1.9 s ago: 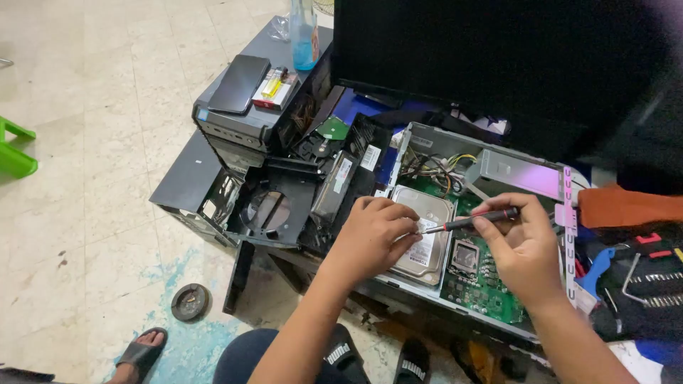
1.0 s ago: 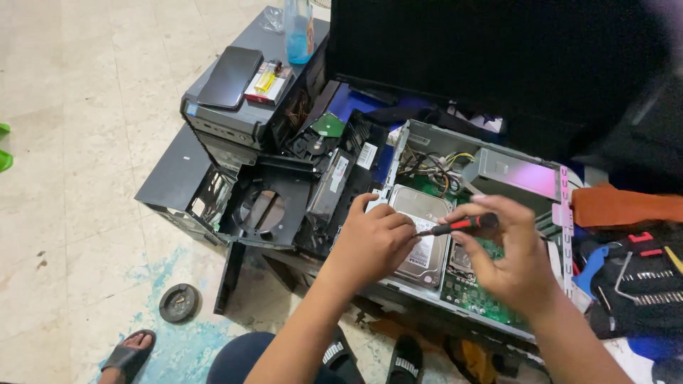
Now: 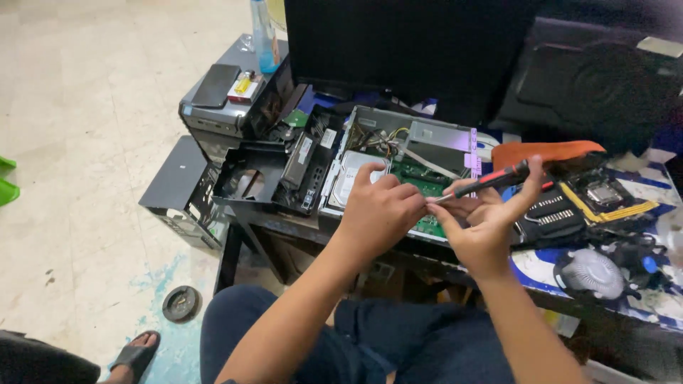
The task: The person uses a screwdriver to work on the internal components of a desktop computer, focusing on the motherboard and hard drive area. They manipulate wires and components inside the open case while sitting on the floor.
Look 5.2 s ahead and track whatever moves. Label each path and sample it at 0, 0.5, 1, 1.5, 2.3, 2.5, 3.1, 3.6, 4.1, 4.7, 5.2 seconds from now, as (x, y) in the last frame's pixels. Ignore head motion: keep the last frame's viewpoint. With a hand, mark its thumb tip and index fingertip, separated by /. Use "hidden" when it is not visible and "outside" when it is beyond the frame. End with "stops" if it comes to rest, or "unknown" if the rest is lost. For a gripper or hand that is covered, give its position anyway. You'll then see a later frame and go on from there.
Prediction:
red and black screwdriver: (482, 182) (419, 141) (408, 106) (381, 113) (371, 136) (369, 136) (395, 93) (388, 95) (384, 102) (385, 103) (389, 126)
left hand: (425, 200)/(419, 205) (383, 166)/(371, 167) (377, 174)/(353, 143) (379, 182)/(359, 151) (372, 173)/(356, 155) (372, 165)/(359, 153) (379, 123)/(373, 119) (371, 120)/(370, 119) (370, 122)/(370, 120) (370, 123)/(369, 122) (367, 130)/(366, 129)
right hand: (435, 206)/(538, 164) (384, 171)/(443, 117) (389, 136)/(424, 80) (375, 141)/(386, 89) (374, 161)/(369, 116) (374, 160)/(365, 117) (376, 124)/(409, 66) (374, 123)/(400, 72) (376, 129)/(392, 77) (374, 131)/(394, 82) (378, 117)/(368, 109)

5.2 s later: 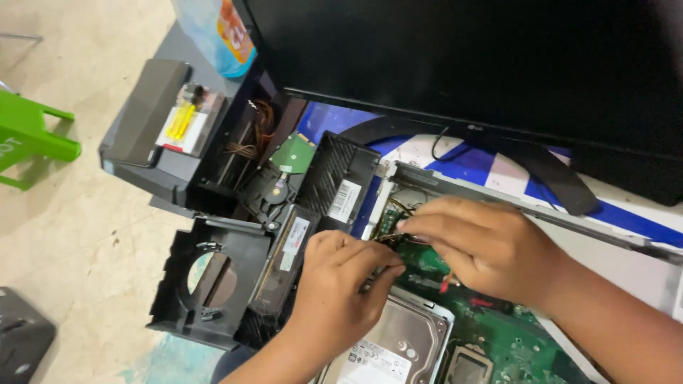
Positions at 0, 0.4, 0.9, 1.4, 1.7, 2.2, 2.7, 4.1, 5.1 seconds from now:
red and black screwdriver: (448, 282) (463, 309) (468, 303) (461, 254) (491, 282) (452, 272) (447, 270) (425, 282) (427, 280)
left hand: (398, 265)/(397, 265) (398, 263)/(398, 263) (395, 263)/(395, 263) (365, 249)/(377, 235) (352, 255)/(370, 236) (355, 256)/(370, 236) (355, 258)/(371, 236) (361, 256)/(382, 238) (362, 260)/(383, 237)
right hand: (430, 236)/(405, 227) (482, 347)/(492, 316) (506, 335)/(501, 304) (493, 267)/(493, 244) (503, 293)/(495, 280) (470, 288)/(453, 260) (467, 283)/(450, 262) (441, 299)/(422, 268) (443, 296)/(429, 266)

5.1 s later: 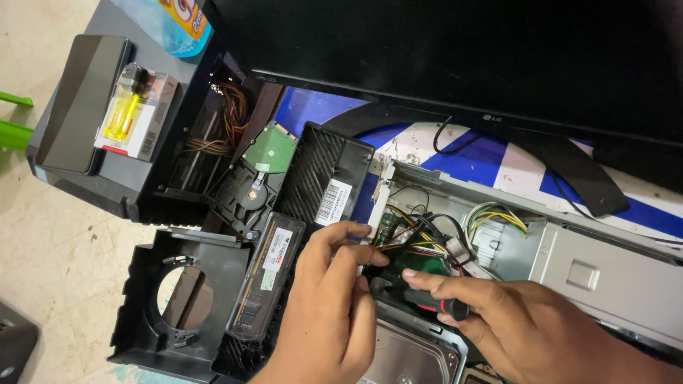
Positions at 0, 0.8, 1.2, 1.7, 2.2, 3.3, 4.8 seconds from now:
red and black screwdriver: (432, 302) (432, 294) (431, 294) (457, 290) (474, 290) (439, 347) (450, 319)
left hand: (356, 288)/(381, 259) (360, 298)/(387, 264) (358, 297)/(385, 262) (383, 306)/(398, 249) (406, 293)/(395, 269) (386, 286)/(389, 282) (378, 336)/(387, 284)
right hand: (451, 320)/(436, 287) (455, 323)/(428, 271) (458, 316)/(435, 275) (483, 302)/(467, 278) (512, 299)/(502, 282) (451, 364)/(448, 334) (445, 323)/(480, 312)

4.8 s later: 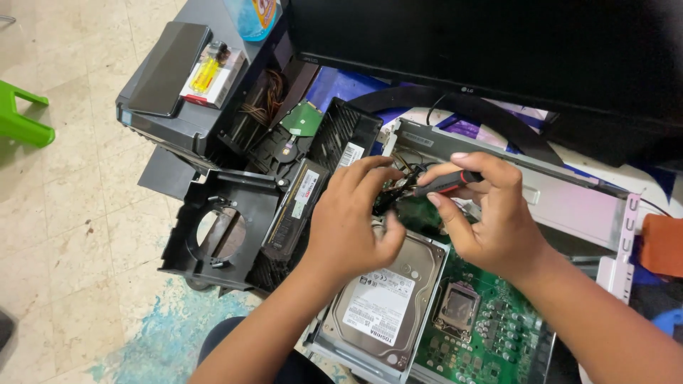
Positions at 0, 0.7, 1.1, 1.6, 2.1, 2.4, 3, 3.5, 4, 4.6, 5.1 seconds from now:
red and black screwdriver: (440, 185) (426, 188) (430, 192) (435, 196) (441, 200) (441, 200) (440, 200) (440, 200) hidden hidden hidden
left hand: (390, 217)/(398, 177) (388, 190)/(395, 157) (388, 192)/(397, 167) (389, 195)/(396, 169) (388, 197)/(396, 170) (387, 199)/(396, 171) (385, 202)/(401, 175) (387, 202)/(400, 177) (385, 204)/(398, 174) (385, 206)/(399, 174) (385, 213)/(397, 186)
right hand: (436, 199)/(457, 163) (428, 206)/(423, 170) (456, 204)/(443, 186) (451, 211)/(436, 196) (445, 213)/(437, 192) (451, 205)/(437, 190) (450, 205)/(437, 192) (448, 209)/(437, 192) (427, 214)/(417, 198) (420, 211)/(404, 199) (418, 214)/(407, 199)

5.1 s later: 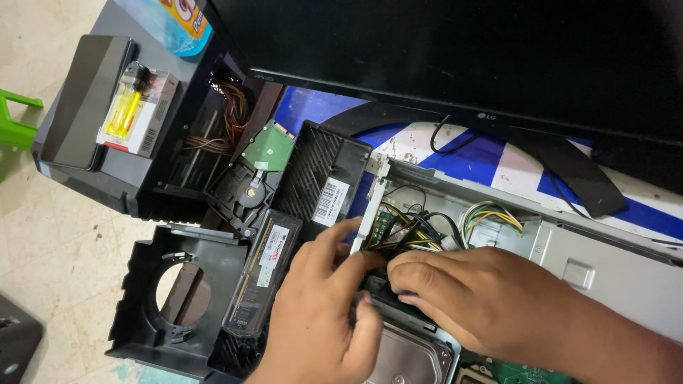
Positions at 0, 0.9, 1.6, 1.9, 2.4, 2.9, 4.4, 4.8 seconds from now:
red and black screwdriver: hidden (401, 284) (411, 279) (416, 292) (326, 306) (379, 326) (387, 351) (383, 355)
left hand: (364, 307)/(382, 262) (393, 318)/(376, 270) (377, 312)/(372, 282) (405, 304)/(393, 261) (329, 346)/(364, 296) (373, 338)/(349, 323) (355, 354)/(350, 343) (352, 352)/(347, 340)
right hand: (412, 298)/(396, 281) (409, 300)/(397, 282) (414, 296)/(410, 275) (420, 317)/(435, 287) (397, 297)/(402, 290) (386, 295)/(405, 297) (391, 286)/(394, 289) (390, 281)/(392, 287)

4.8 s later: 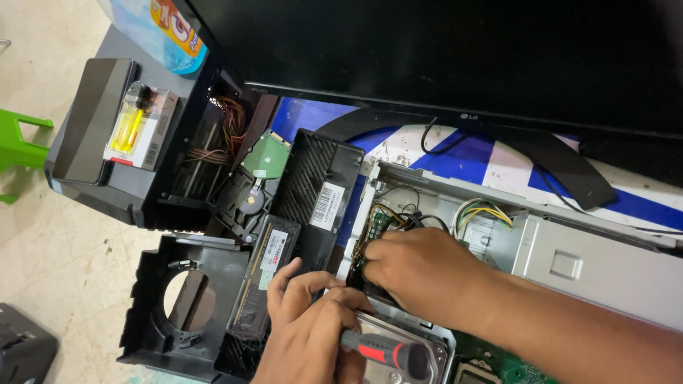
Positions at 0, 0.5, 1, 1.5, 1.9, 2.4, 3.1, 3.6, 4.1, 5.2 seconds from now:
red and black screwdriver: (378, 349) (374, 353) (368, 352) (364, 358) (359, 362) (357, 362) (354, 364) (351, 367) (355, 373) (353, 383)
left hand: (348, 348)/(343, 336) (344, 347)/(342, 339) (348, 352)/(342, 344) (335, 370)/(336, 345) (329, 348)/(338, 350) (332, 346)/(338, 350) (321, 341)/(339, 352) (339, 339)/(339, 354) (329, 339)/(340, 358) (328, 363)/(335, 371)
right hand: (387, 280)/(389, 286) (387, 282)/(393, 287) (391, 283)/(396, 287) (389, 275)/(390, 281) (388, 281)/(392, 281) (396, 285)/(397, 292) (401, 289)/(393, 294) (393, 284)/(386, 288) (399, 283)/(388, 280) (393, 273)/(397, 278)

